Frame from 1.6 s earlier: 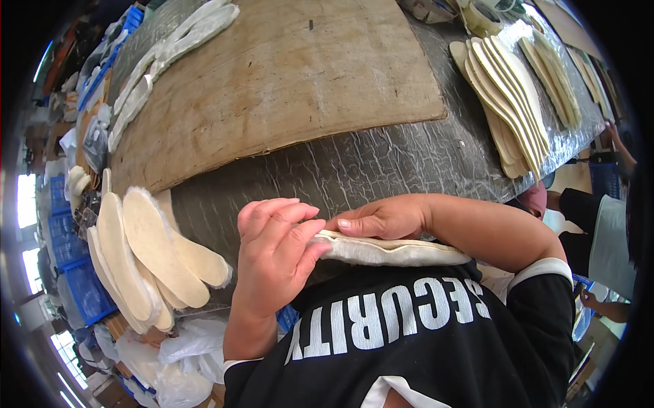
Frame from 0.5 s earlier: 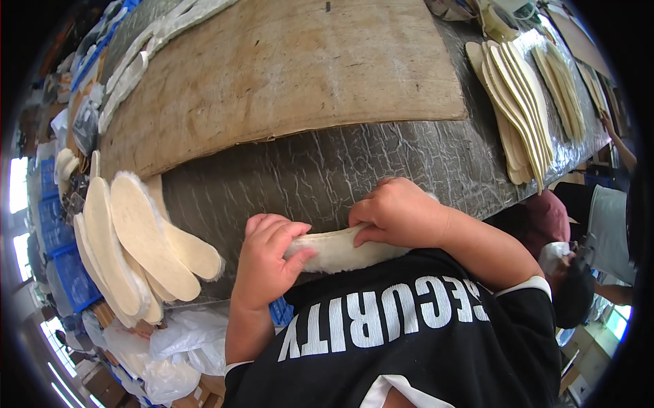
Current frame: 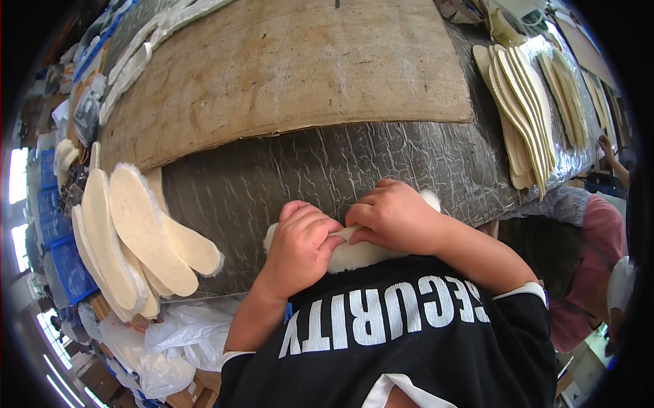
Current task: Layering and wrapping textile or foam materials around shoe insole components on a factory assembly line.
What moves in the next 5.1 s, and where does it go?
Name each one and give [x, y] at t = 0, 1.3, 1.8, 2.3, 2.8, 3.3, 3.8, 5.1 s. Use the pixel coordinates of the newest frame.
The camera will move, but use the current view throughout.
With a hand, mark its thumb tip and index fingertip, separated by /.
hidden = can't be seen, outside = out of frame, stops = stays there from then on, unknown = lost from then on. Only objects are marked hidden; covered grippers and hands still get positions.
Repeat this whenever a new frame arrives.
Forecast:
fleece-lined cream insole: [353, 248] [353, 247] [360, 245] [380, 242] [374, 208] [356, 200] [355, 235] [370, 253]
left hand: [336, 242]/[336, 232] [294, 249]/[292, 231] [309, 254]/[307, 240] [325, 260]/[329, 247] [292, 236]/[283, 195] [304, 225]/[309, 215] [328, 246]/[312, 212] [345, 268]/[343, 261]
right hand: [352, 245]/[359, 227] [340, 263]/[353, 238] [344, 252]/[359, 243] [346, 265]/[359, 255] [388, 223]/[368, 184] [364, 213]/[359, 162] [370, 236]/[350, 206] [369, 250]/[367, 247]

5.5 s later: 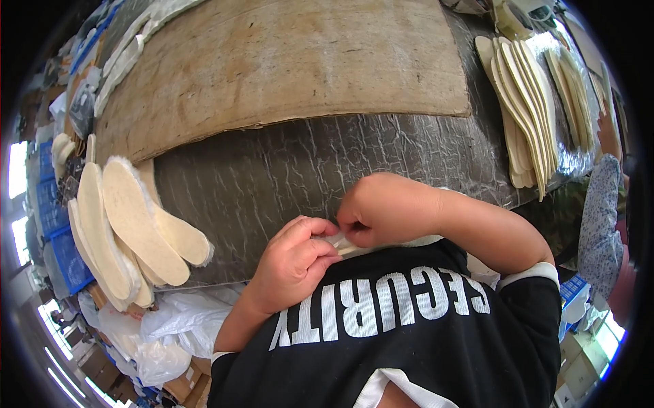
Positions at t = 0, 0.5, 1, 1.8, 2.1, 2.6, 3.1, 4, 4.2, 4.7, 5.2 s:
fleece-lined cream insole: [358, 246] [373, 228] [336, 192] [368, 237] [371, 237] [374, 230] [378, 229] [380, 226] [383, 225] [379, 225] [378, 219]
left hand: [333, 259]/[329, 253] [310, 243]/[306, 245] [343, 244]/[338, 233] [364, 263]/[378, 258] [363, 259]/[376, 256] [374, 241]/[378, 236] [370, 240]/[377, 233] [368, 227]/[375, 225] [372, 226]/[378, 225] [366, 226]/[374, 221] [364, 218]/[371, 214]
right hand: [357, 235]/[352, 234] [356, 217]/[358, 210] [340, 240]/[331, 168] [382, 241]/[373, 242] [381, 252]/[378, 242] [389, 230]/[389, 227] [390, 240]/[392, 231] [395, 234]/[399, 229] [392, 234]/[394, 224] [387, 229]/[390, 220] [383, 226]/[389, 217]

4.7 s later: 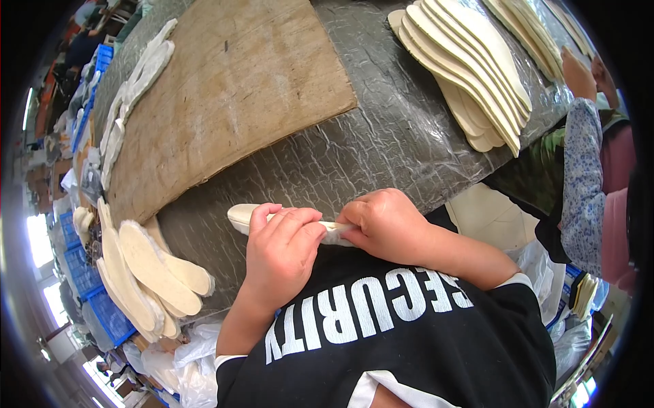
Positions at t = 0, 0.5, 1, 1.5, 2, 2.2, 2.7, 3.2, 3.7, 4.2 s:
fleece-lined cream insole: [332, 233] [330, 228] [328, 229] [329, 227] [332, 230] [330, 232] [326, 231] [319, 232] [317, 232] [319, 237]
left hand: [318, 237]/[318, 232] [315, 230]/[315, 226] [313, 233]/[311, 226] [314, 234]/[321, 227] [321, 228]/[315, 222] [319, 231]/[313, 224] [308, 226]/[306, 223] [299, 237]/[295, 225] [304, 235]/[299, 234] [299, 240]/[294, 232]
right hand: [346, 235]/[346, 226] [340, 233]/[345, 223] [336, 234]/[340, 222] [338, 231]/[341, 223] [332, 218]/[335, 213] [333, 220]/[335, 220] [327, 220]/[329, 217] [331, 234]/[340, 227] [333, 235]/[340, 229] [325, 236]/[328, 230]

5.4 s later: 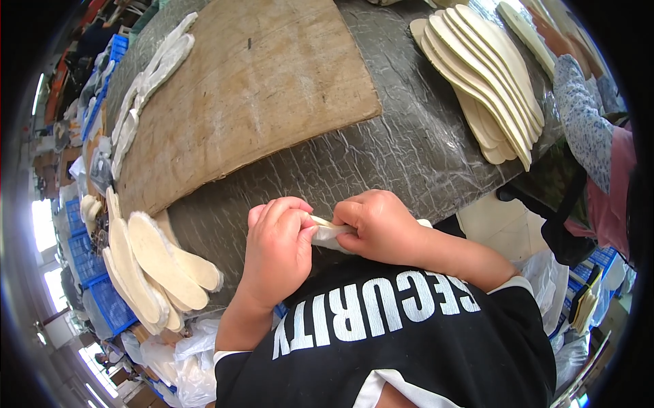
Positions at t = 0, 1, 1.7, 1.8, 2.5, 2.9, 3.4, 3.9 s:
left hand: [310, 229]/[307, 227] [310, 233]/[308, 227] [309, 230]/[306, 228] [307, 229]/[307, 228] [293, 231]/[289, 224] [311, 232]/[309, 228] [300, 228]/[300, 225] [311, 232]/[312, 228]

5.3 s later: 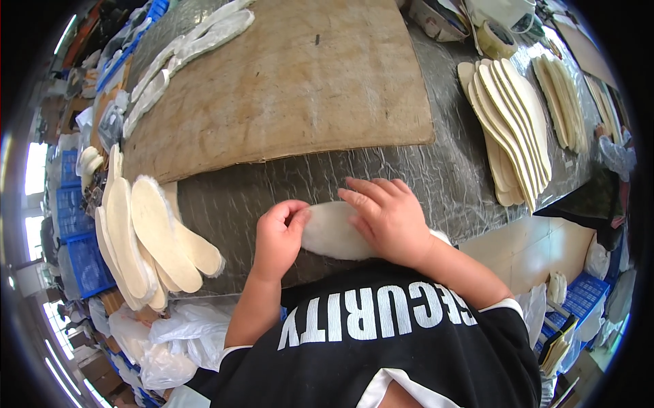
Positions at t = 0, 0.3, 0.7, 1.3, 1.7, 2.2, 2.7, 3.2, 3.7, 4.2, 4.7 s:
fleece-lined cream insole: [360, 233] [358, 243] [362, 216] [152, 273] [105, 238] hidden hidden hidden hidden hidden hidden
cream foam insole: [530, 109] [530, 109] [530, 109] [530, 109] [530, 109] [545, 122] [535, 119] [553, 119] [586, 162] [346, 230] [346, 230]
left hand: [309, 218]/[304, 206] [355, 237]/[340, 187] [358, 223]/[335, 175] [171, 259]/[157, 246] [113, 240]/[112, 242] [85, 247]/[81, 244] [392, 220]/[413, 198] [507, 184]/[513, 157] [516, 166]/[520, 142] [287, 193]/[287, 185] [229, 52]/[228, 52]
right hand: [347, 229]/[347, 204] [345, 267]/[342, 202] [401, 247]/[388, 204] [284, 277]/[239, 263] [340, 248]/[327, 232] [524, 139]/[528, 135] [524, 135]/[526, 131] [542, 142]/[542, 140] [506, 221]/[520, 201] [416, 212]/[418, 203] [405, 199]/[407, 186]

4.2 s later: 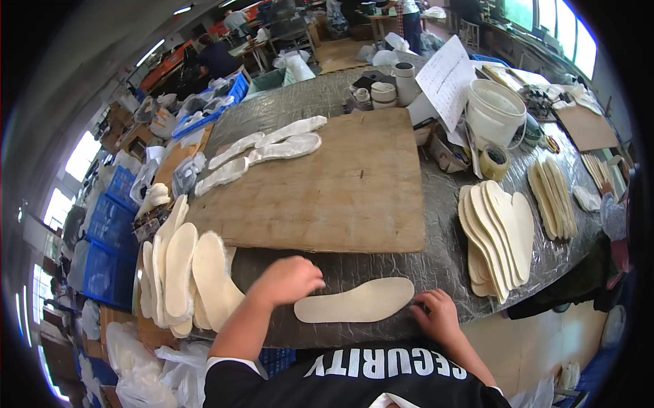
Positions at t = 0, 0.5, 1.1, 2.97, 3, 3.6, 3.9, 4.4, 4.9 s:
cream foam insole: [356, 303] [356, 303] [356, 303] [352, 310] [341, 313] [280, 337] [280, 351] [271, 318] [344, 355]
white fleece insole liner: [284, 150] [281, 153] [357, 235] [395, 294] stops
left hand: [320, 282]/[320, 277] [294, 163]/[292, 162] [368, 278]/[368, 276] [332, 330]/[342, 301] [330, 331]/[341, 305] [318, 334]/[322, 318] [319, 347]/[329, 329] [263, 332]/[258, 305] [312, 337]/[326, 308]
right hand: [415, 309]/[418, 302] [407, 298]/[410, 288] [421, 274]/[415, 273] [444, 294]/[441, 280] [448, 293]/[445, 278] [468, 273]/[467, 260] [480, 283]/[486, 274] [421, 352]/[424, 350] [415, 361]/[411, 341]

